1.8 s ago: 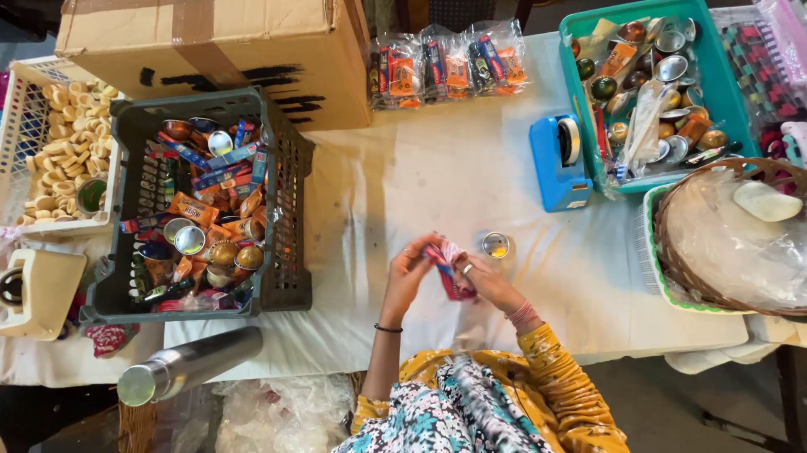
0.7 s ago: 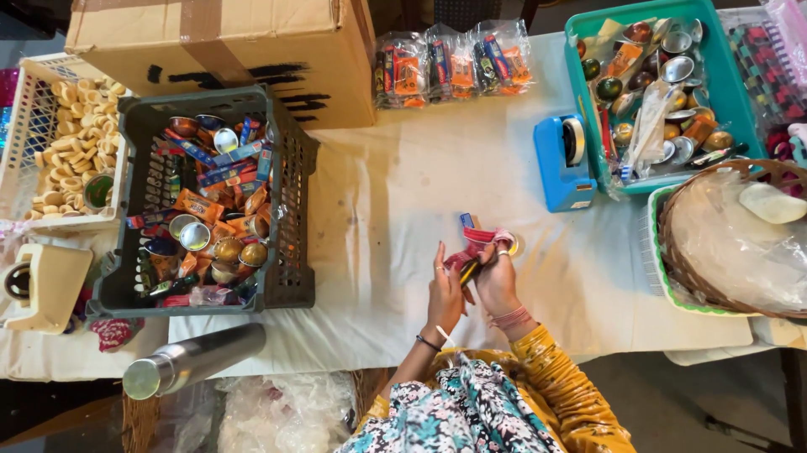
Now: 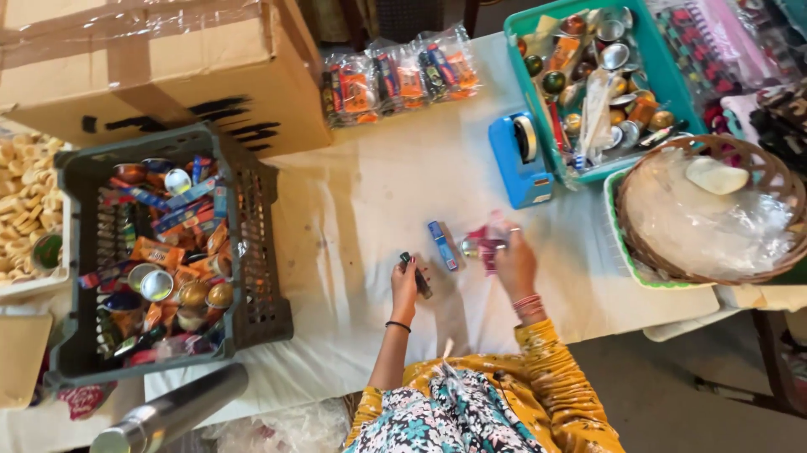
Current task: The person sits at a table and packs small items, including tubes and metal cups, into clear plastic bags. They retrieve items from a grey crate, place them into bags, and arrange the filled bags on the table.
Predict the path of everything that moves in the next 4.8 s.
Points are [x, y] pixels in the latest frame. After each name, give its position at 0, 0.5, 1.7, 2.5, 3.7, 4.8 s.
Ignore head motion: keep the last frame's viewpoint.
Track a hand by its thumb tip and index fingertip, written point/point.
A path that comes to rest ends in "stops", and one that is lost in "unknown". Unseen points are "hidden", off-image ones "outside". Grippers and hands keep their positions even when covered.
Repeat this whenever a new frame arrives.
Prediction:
pink and maroon cloth: [487, 239] [519, 245] stops
small dark green bottle: [415, 274] [436, 252] stops
empty clear plastic bag: hidden hidden [660, 211] [478, 279] [638, 258] hidden
left hand: [413, 258]/[415, 260] [405, 265]/[417, 255] [432, 273]/[442, 269] [446, 287]/[450, 281] [622, 285]/[661, 248] [669, 248]/[675, 222]
right hand: [503, 245]/[503, 225] [613, 229]/[622, 221] [629, 231]/[629, 233] [479, 289]/[499, 263] [689, 263]/[714, 258] [697, 173]/[736, 155]

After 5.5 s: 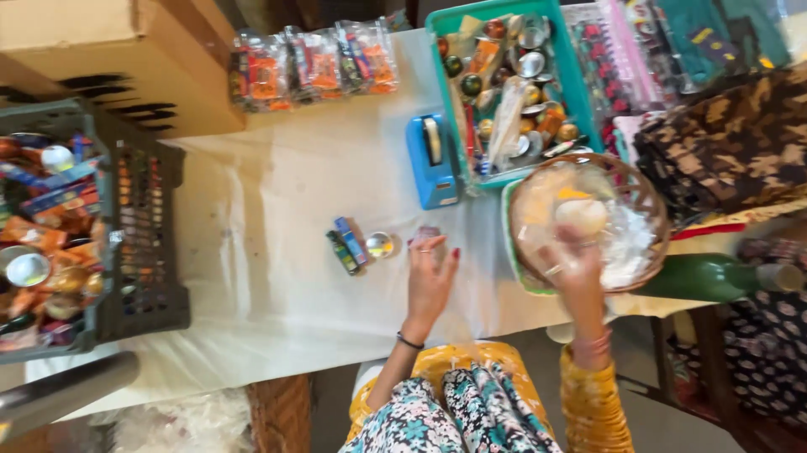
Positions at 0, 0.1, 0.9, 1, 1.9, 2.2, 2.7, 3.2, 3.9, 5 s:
small dark green bottle: [342, 252] [342, 252] [342, 252] [342, 252] [317, 249] [321, 252] [298, 298] [293, 295] [303, 295] [295, 300]
blue and red toothpaste box: [351, 240] [351, 240] [351, 240] [351, 240] [351, 240] [351, 240] [357, 243] [388, 224] [363, 245] [336, 291]
clear plastic bag: [545, 233] [443, 274] [296, 257] [270, 260] [316, 277] [314, 283] [302, 298] [298, 292] [309, 295] [303, 296]
left hand: [460, 256]/[444, 238] [415, 255]/[404, 242] [288, 268]/[303, 264] [271, 261]/[287, 256] [307, 268]/[316, 260] [308, 272]/[325, 270] [301, 270]/[316, 267] [285, 256]/[298, 270] [315, 279]/[318, 268] [303, 276]/[312, 264]
right hand: [543, 250]/[562, 228] [449, 294]/[459, 256] [347, 252]/[348, 251] [343, 255]/[352, 248] [318, 254]/[315, 230] [316, 244]/[314, 219] [321, 240]/[314, 236] [369, 231]/[358, 229] [331, 264]/[330, 248] [332, 250]/[320, 239]

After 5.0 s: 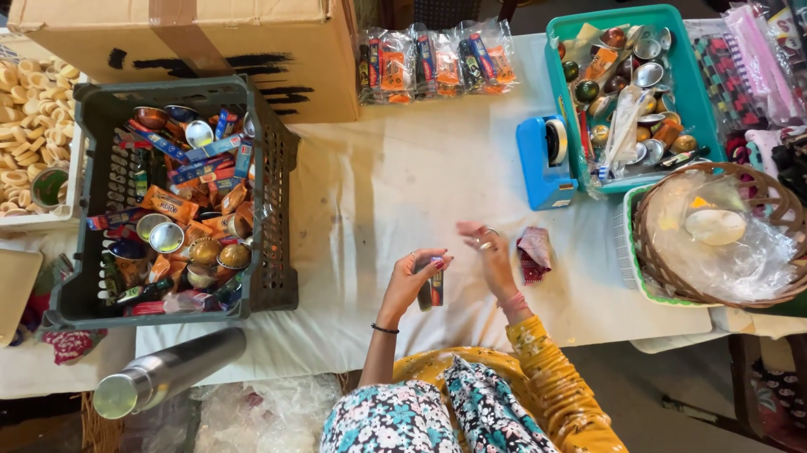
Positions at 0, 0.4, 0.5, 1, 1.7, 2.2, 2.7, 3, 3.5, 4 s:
small dark green bottle: [424, 287] [421, 284] [419, 285] [420, 282] [421, 255] [416, 255] [419, 244] [417, 246] [420, 260] [423, 260]
blue and red toothpaste box: [438, 283] [433, 280] [433, 280] [433, 277] [432, 256] [427, 253] [429, 243] [429, 247] [433, 259] [436, 259]
small metal cup: hidden [495, 248] [494, 236] [451, 265] [455, 258] [447, 256] [448, 254] [450, 258] hidden hidden
clear plastic bag: [436, 283] [434, 280] [434, 280] [439, 279] [441, 255] [436, 251] [438, 241] [441, 246] [438, 258] [439, 260]
left hand: [439, 264]/[445, 253] [436, 262]/[441, 251] [439, 263]/[443, 252] [432, 262]/[439, 251] [418, 254]/[426, 251] [416, 264]/[413, 244] [442, 271]/[424, 248] [435, 274]/[425, 254] [441, 278]/[435, 260] [440, 272]/[438, 261]
right hand: [468, 239]/[455, 228] [490, 251]/[487, 241] [499, 240]/[501, 222] [466, 257]/[464, 233] [460, 258]/[463, 247] [458, 262]/[455, 258] [453, 256]/[455, 251] [457, 259]/[462, 240] [460, 269]/[453, 263] [458, 268]/[452, 258]

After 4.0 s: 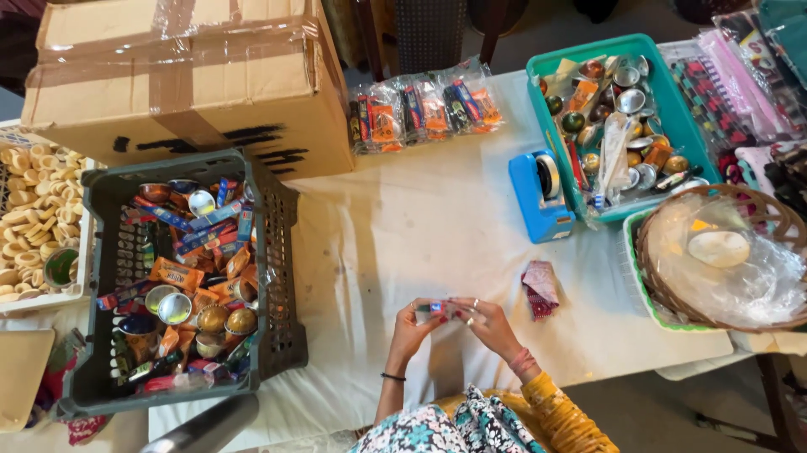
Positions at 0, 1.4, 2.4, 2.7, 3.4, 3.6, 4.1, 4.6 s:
small dark green bottle: [422, 312] [364, 122] [359, 118] stops
blue and red toothpaste box: [435, 310] [375, 117] stops
clear plastic bag: [439, 311] [382, 119] [379, 113] stops
left hand: [443, 318]/[439, 307] [429, 324]/[410, 298] [235, 220]/[228, 218] [206, 287]/[167, 286] [221, 267]/[207, 265] [247, 273]/[231, 266] [258, 270]/[224, 268] [282, 250]/[275, 257]
right hand: [460, 313]/[453, 303] [399, 105]/[404, 99] [447, 326]/[441, 303] [445, 331]/[439, 307] [446, 333]/[440, 309] [445, 334]/[439, 310] [445, 334]/[439, 310] [436, 314]/[431, 305]

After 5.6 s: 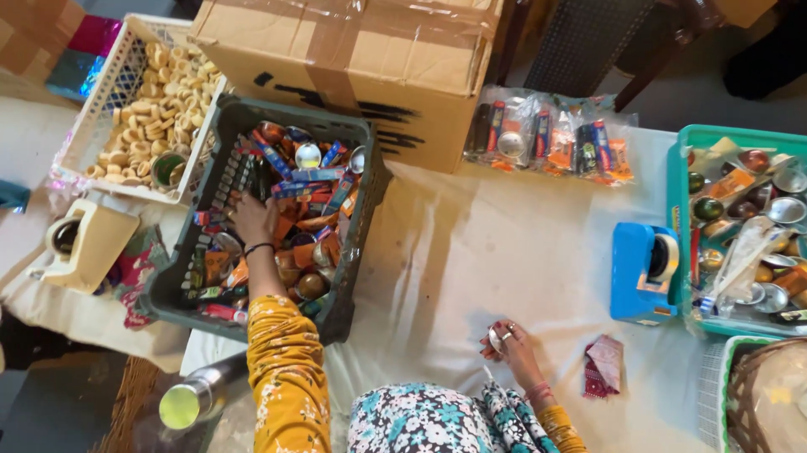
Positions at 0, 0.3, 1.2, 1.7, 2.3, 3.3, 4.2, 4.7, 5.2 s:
pink and maroon cloth: [603, 366] [603, 366] [603, 366] [603, 366] [603, 366] [603, 366] [501, 338] [520, 343] [489, 343]
small metal cup: [498, 336] [499, 336] [497, 340] [496, 339] [500, 340] [508, 356] hidden hidden [515, 372]
red toothpaste box: hidden hidden hidden hidden hidden [509, 396] outside stops
small dark green bottle: hidden hidden hidden hidden hidden [461, 321] [484, 357] [506, 371] [492, 338]
left hand: [272, 198]/[244, 192] [269, 198]/[254, 190] [239, 270]/[193, 256] [309, 242]/[286, 235] [326, 212]/[304, 200] [456, 329]/[449, 312] [493, 359]/[501, 339] [501, 365]/[513, 355] [486, 352]/[485, 334]
right hand: [501, 326]/[492, 330] [499, 325]/[489, 327] [501, 326]/[490, 326] [499, 324]/[488, 326] [503, 325]/[492, 327] [506, 356]/[513, 340] [501, 368]/[500, 340] [534, 333]/[523, 328] [506, 359]/[499, 349]

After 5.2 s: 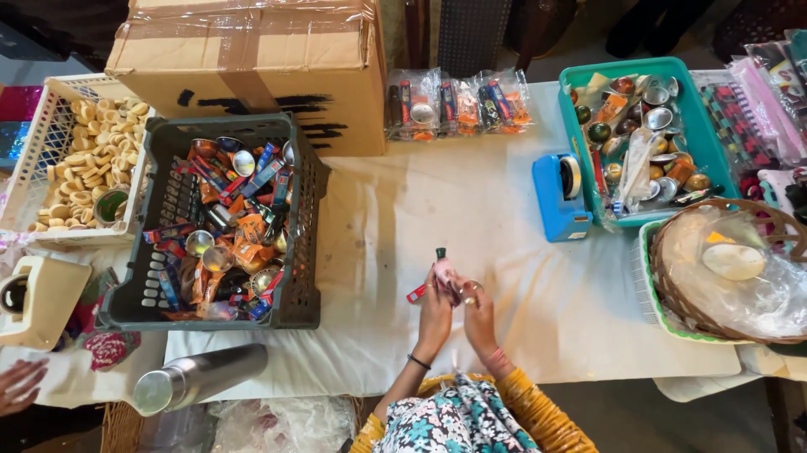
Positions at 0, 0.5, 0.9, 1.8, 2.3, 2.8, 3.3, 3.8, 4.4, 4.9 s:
pink and maroon cloth: [446, 279] [475, 268] [443, 267] [439, 256] [486, 231] [472, 238] [466, 265] [470, 284] [463, 254] [472, 261]
small dark green bottle: [445, 271] [433, 262] [465, 272] [462, 263] [483, 282] [471, 283] [476, 263] [464, 278] [469, 271] [452, 277]
left hand: [441, 282]/[439, 270] [443, 282]/[433, 262] [469, 298]/[448, 268] [457, 280]/[445, 272] [481, 298]/[475, 283] [474, 294]/[468, 283] [465, 284]/[464, 286] [437, 275]/[441, 268] [439, 279]/[448, 295] [436, 275]/[439, 279]
right hand: [461, 285]/[455, 280] [491, 271]/[489, 262] [469, 267]/[469, 267] [473, 277]/[467, 265] [501, 256]/[510, 249] [486, 267]/[479, 242] [487, 270]/[473, 266] [483, 266]/[472, 268] [482, 274]/[472, 272] [480, 274]/[483, 264]

